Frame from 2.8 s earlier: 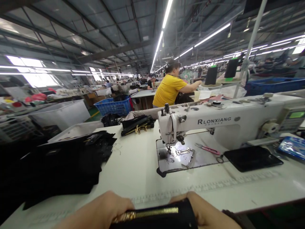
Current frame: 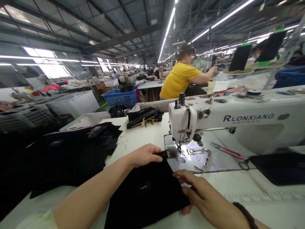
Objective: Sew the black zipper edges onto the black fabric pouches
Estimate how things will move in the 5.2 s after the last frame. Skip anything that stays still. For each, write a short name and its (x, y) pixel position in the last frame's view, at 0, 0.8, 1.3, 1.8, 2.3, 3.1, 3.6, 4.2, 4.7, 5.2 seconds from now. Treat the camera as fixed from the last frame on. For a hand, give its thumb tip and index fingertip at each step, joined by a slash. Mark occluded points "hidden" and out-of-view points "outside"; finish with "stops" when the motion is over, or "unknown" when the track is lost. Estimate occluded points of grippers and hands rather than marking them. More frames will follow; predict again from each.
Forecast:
black fabric pouch with zipper: (145, 190) (157, 178) (159, 178) (159, 178) (157, 164) (164, 165) stops
left hand: (164, 162)/(164, 163) (172, 157)/(174, 158) (174, 154)/(174, 157) (173, 153)/(174, 156) (171, 143)/(173, 143) (174, 145)/(179, 145) (175, 144)/(179, 145) (174, 142)/(180, 142) (175, 143)/(180, 145) (175, 144)/(179, 145)
right hand: (185, 189)/(174, 177) (188, 178)/(181, 179) (190, 180)/(186, 182) (188, 177)/(186, 180) (183, 163)/(181, 165) (187, 167)/(185, 170) (187, 169)/(184, 171) (186, 168)/(184, 170) stops

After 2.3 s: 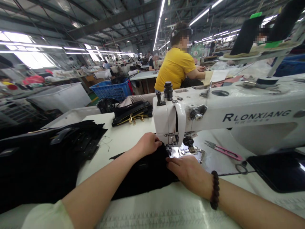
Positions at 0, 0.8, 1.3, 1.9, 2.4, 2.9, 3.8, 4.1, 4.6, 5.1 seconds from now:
black fabric pouch with zipper: (143, 170) (150, 171) (150, 172) (149, 171) (149, 170) (149, 170) (149, 164) (148, 161) (145, 160) (144, 160)
left hand: (161, 144)/(163, 144) (164, 146)/(169, 146) (164, 145)/(170, 145) (164, 143)/(171, 142) (164, 144)/(170, 146) (165, 145)/(170, 146) unknown
right hand: (172, 168)/(170, 171) (176, 175)/(174, 177) (177, 175)/(174, 178) (176, 175)/(173, 177) (176, 175)/(171, 176) (175, 175)/(170, 177) (174, 166)/(171, 170) (190, 174)/(180, 162) (177, 157)/(181, 157) (176, 181)/(177, 185)

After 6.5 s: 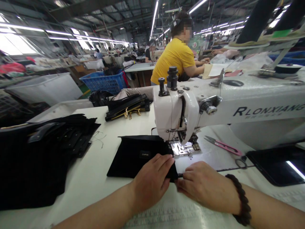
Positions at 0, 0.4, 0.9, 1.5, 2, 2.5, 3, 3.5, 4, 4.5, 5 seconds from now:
black fabric pouch with zipper: (143, 157) (143, 157) (143, 153) (143, 153) (144, 154) (143, 153) (143, 153) (144, 149) (143, 142) (142, 138) (140, 141)
left hand: (168, 172)/(176, 164) (172, 172)/(178, 167) (168, 171)/(175, 164) (170, 173)/(174, 172) (170, 172)/(176, 173) (170, 172)/(175, 173) (170, 174)/(175, 176) (166, 170)/(172, 169) (165, 159)/(170, 157) (166, 151)/(169, 151) (166, 152)/(169, 152)
right hand: (178, 186)/(182, 187) (177, 185)/(180, 186) (177, 182)/(178, 183) (178, 183)/(182, 184) (178, 182)/(182, 183) (178, 173)/(178, 176) (178, 179)/(178, 180) (182, 177)/(175, 170) (177, 167)/(174, 161) stops

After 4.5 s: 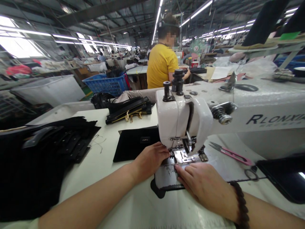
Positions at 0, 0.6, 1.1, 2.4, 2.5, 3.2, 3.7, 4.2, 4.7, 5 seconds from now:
black fabric pouch with zipper: (143, 144) (141, 147) (137, 153) (155, 197) (154, 196) (157, 205) (158, 212) (158, 213) (158, 212) (158, 211)
left hand: (168, 158)/(172, 158) (169, 159)/(172, 159) (169, 159)/(171, 161) (175, 198)/(177, 176) (177, 199)/(178, 176) outside outside outside outside outside
right hand: (179, 176)/(177, 172) (180, 176)/(177, 171) (179, 175)/(178, 172) (185, 203)/(188, 210) (187, 203)/(188, 211) outside outside outside outside outside

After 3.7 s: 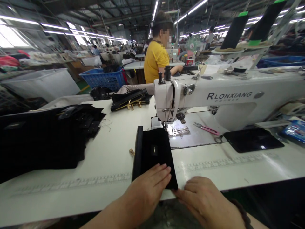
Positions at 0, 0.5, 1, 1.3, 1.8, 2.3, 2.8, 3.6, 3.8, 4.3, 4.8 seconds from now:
black fabric pouch with zipper: (154, 158) (154, 157) (154, 157) (154, 157) (154, 157) (154, 157) (153, 158) (153, 141) (152, 137) (152, 131) (151, 123)
left hand: (160, 186)/(172, 177) (161, 184)/(172, 174) (162, 186)/(173, 179) (162, 187)/(173, 179) (161, 189)/(173, 180) (162, 192)/(173, 181) (167, 195)/(173, 182) (161, 168)/(169, 157) (159, 162)/(168, 152) (157, 149)/(166, 146) (159, 140)/(164, 137)
right hand: (181, 197)/(175, 198) (184, 192)/(174, 185) (182, 195)/(178, 199) (183, 197)/(180, 201) (183, 197)/(179, 199) (183, 196)/(182, 200) (181, 194)/(176, 189) (174, 172)/(171, 163) (174, 163)/(173, 160) (173, 155)/(172, 152) (170, 149)/(168, 141)

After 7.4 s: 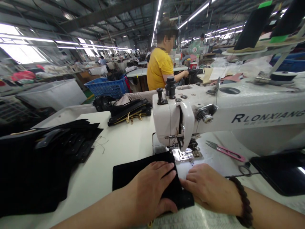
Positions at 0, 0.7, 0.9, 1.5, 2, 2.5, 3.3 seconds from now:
black fabric pouch with zipper: (148, 181) (145, 178) (145, 172) (146, 177) (145, 179) (145, 175) (144, 157)
left hand: (181, 211)/(176, 173) (175, 214)/(173, 175) (168, 198)/(172, 183) (174, 201)/(175, 182) (175, 197)/(176, 181) (173, 195)/(176, 177) (166, 171)/(168, 165)
right hand: (191, 190)/(185, 189) (187, 183)/(179, 180) (186, 183)/(178, 179) (190, 181)/(179, 173) (193, 185)/(181, 184) (191, 183)/(179, 180) (182, 163)/(180, 168)

